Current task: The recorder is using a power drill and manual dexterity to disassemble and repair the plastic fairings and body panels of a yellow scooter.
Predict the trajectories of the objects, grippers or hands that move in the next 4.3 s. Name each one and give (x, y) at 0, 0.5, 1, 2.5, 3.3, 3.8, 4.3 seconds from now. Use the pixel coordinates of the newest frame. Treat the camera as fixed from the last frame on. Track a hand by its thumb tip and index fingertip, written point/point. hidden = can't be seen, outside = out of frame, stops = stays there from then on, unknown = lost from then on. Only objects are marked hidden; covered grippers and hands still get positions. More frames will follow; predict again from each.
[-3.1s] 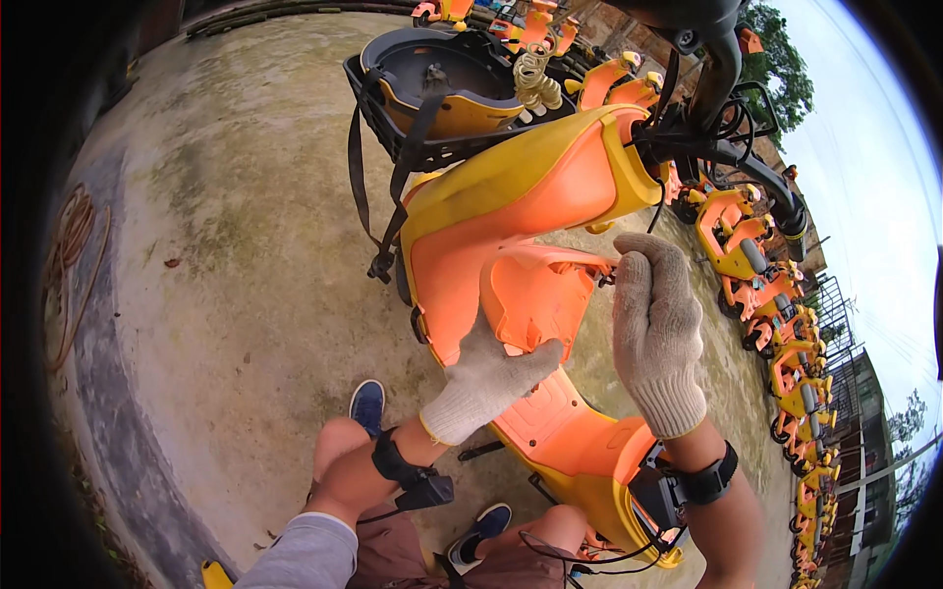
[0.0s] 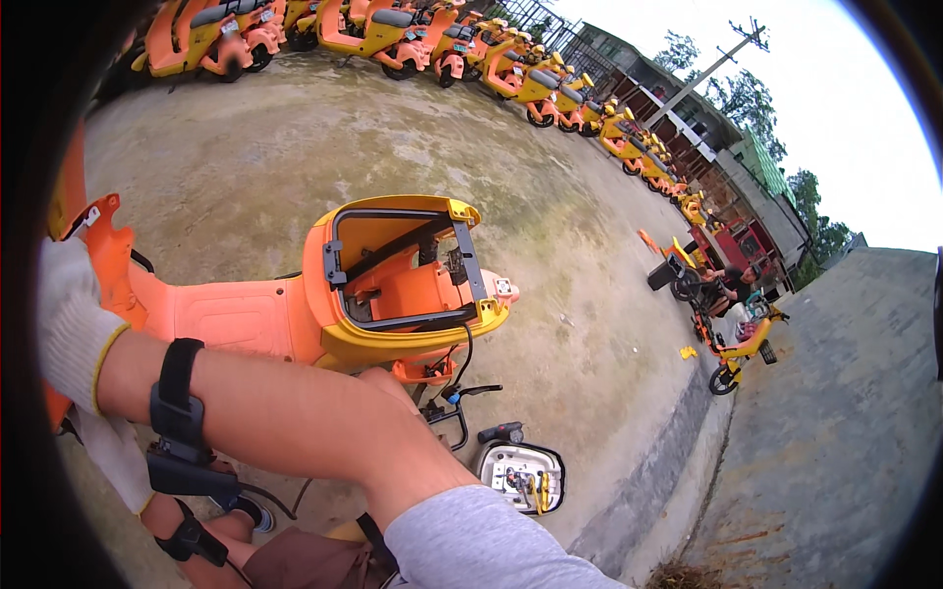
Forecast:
orange plastic fairing panel with white insert: (106, 272) (105, 263) (104, 261) (80, 299) (58, 277) hidden hidden
left hand: (97, 404)/(79, 392) (96, 390)/(79, 379) (104, 388)/(88, 377) (66, 365)/(67, 342) unknown
right hand: (60, 318)/(57, 296) (73, 327)/(66, 309) (72, 309)/(67, 297) (534, 480)/(536, 485) (464, 516)/(457, 522) (476, 503)/(471, 507) (450, 511)/(446, 515)

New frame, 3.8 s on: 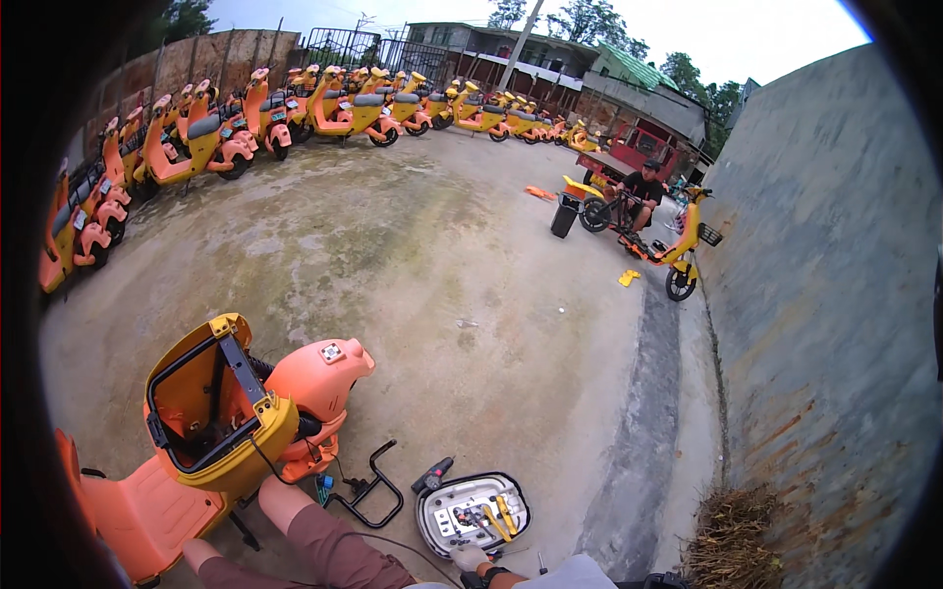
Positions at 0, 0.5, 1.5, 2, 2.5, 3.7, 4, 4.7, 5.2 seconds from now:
right hand: (447, 551)/(450, 554) (431, 566)/(433, 569) (417, 555)/(427, 547) (423, 559)/(427, 559) (429, 540)/(431, 540) (237, 415)/(241, 408) (248, 402)/(252, 398) (246, 406)/(255, 402) (248, 408)/(248, 394)

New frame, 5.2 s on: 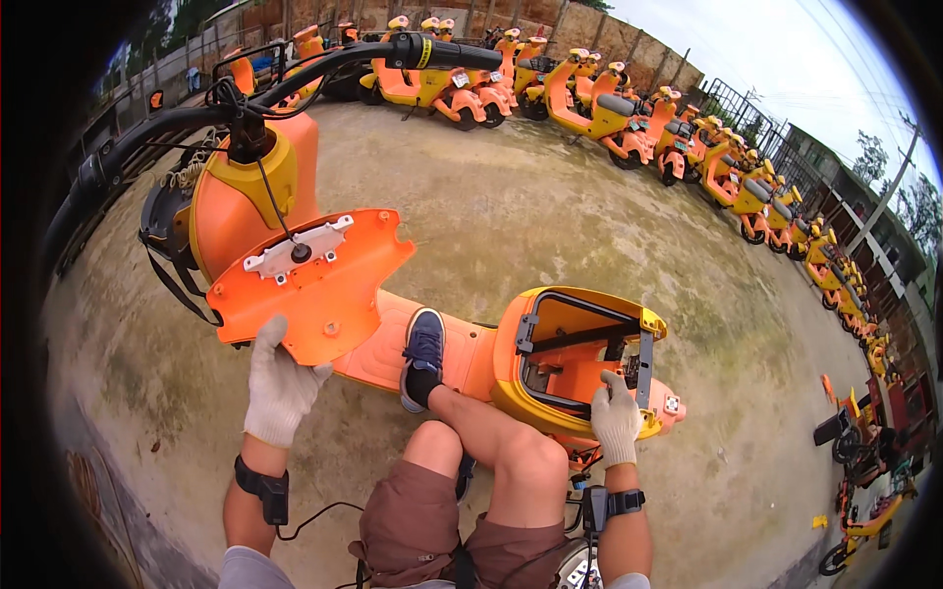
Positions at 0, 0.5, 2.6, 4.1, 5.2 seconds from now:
orange plastic fairing panel with white insert: (312, 286) (295, 285) (268, 301) (261, 289) (251, 282)
left hand: (277, 314)/(297, 300) (255, 330)/(267, 317) (288, 328)/(283, 316) (277, 324)/(273, 311) (241, 313)/(235, 298)
right hand: (606, 389)/(608, 377) (598, 390)/(606, 377) (318, 249)/(328, 245) (317, 251)/(312, 239) (305, 254)/(303, 243)

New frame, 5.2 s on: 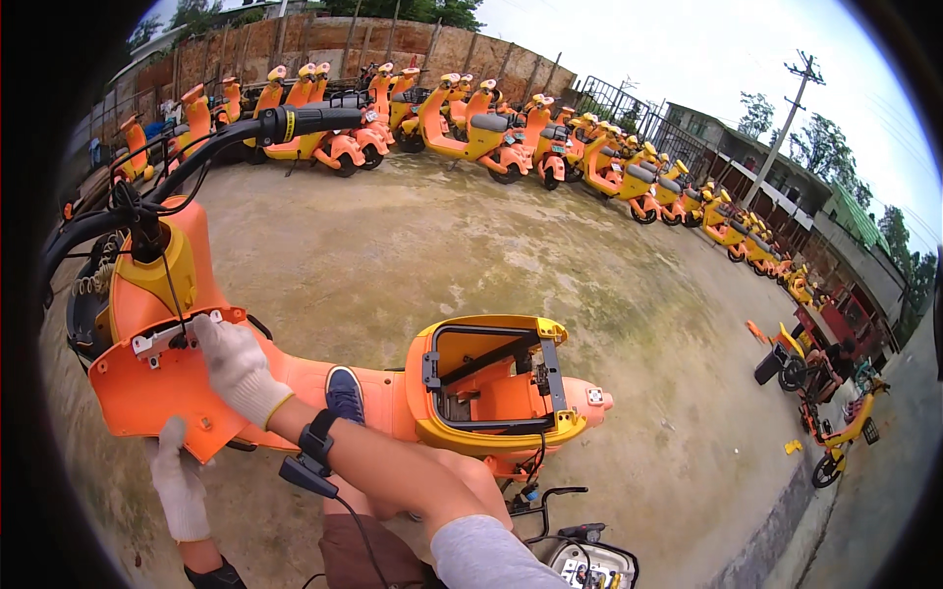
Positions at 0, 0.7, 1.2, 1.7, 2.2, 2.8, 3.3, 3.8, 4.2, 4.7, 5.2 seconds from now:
right hand: (205, 345)/(201, 335) (200, 350)/(195, 340) (195, 350)/(191, 341) (200, 349)/(189, 334) (196, 347)/(192, 332) (205, 348)/(196, 326) (201, 345)/(200, 330) (198, 341)/(201, 335) (193, 341)/(203, 345) stops

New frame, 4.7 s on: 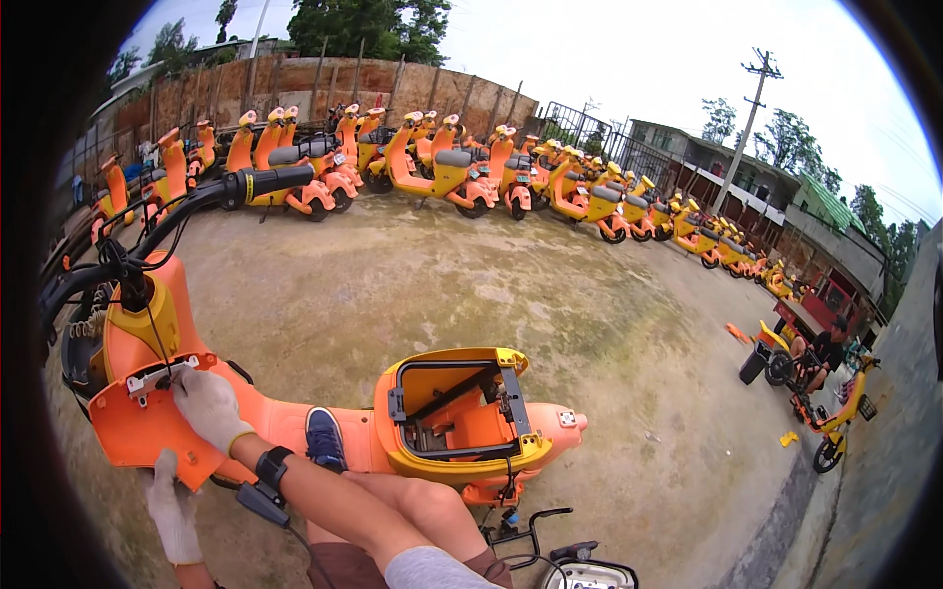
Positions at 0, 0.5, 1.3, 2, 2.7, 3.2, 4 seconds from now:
left hand: (160, 449)/(150, 436) (159, 450)/(148, 434) (161, 448)/(147, 436) (168, 450)/(155, 441) (179, 442)/(158, 424) (178, 443)/(157, 425) (165, 443)/(142, 426)
right hand: (178, 383)/(184, 383) (176, 381)/(182, 383) (172, 382)/(179, 384) (171, 383)/(179, 385) (212, 371)/(210, 368) (204, 373)/(204, 367) (205, 377)/(202, 376)

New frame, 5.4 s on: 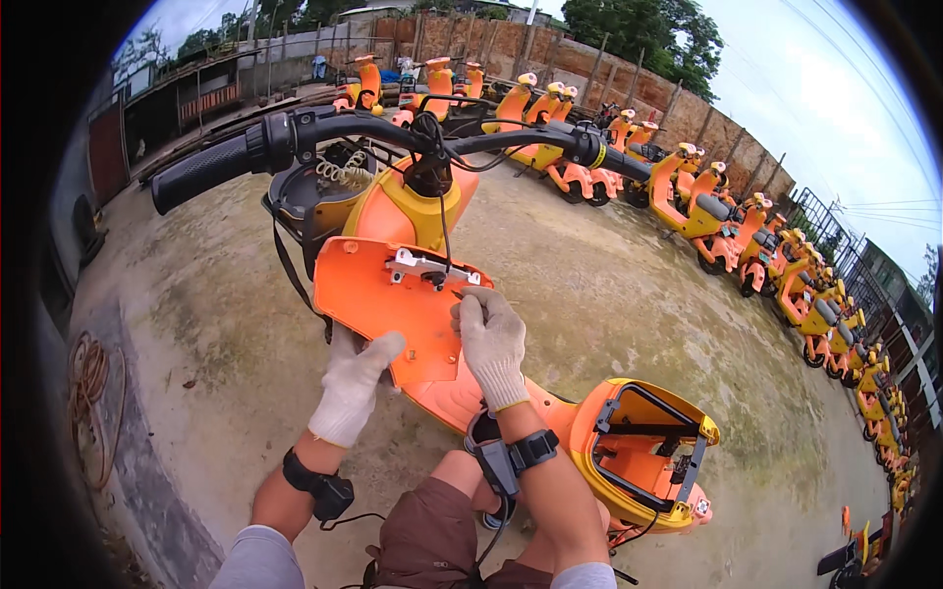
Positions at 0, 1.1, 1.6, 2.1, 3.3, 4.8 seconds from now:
orange plastic fairing panel with white insert: (398, 303) (389, 305) (370, 303) (364, 299) (392, 277) (401, 301)
left hand: (395, 334)/(372, 302) (389, 337)/(367, 307) (365, 327)/(339, 299) (359, 326)/(338, 297) (325, 283)/(337, 280) (422, 345)/(402, 311)
right hand: (470, 300)/(467, 295) (446, 298)/(447, 287) (419, 285)/(419, 294) (427, 304)/(419, 316) outside (443, 283)/(431, 278)

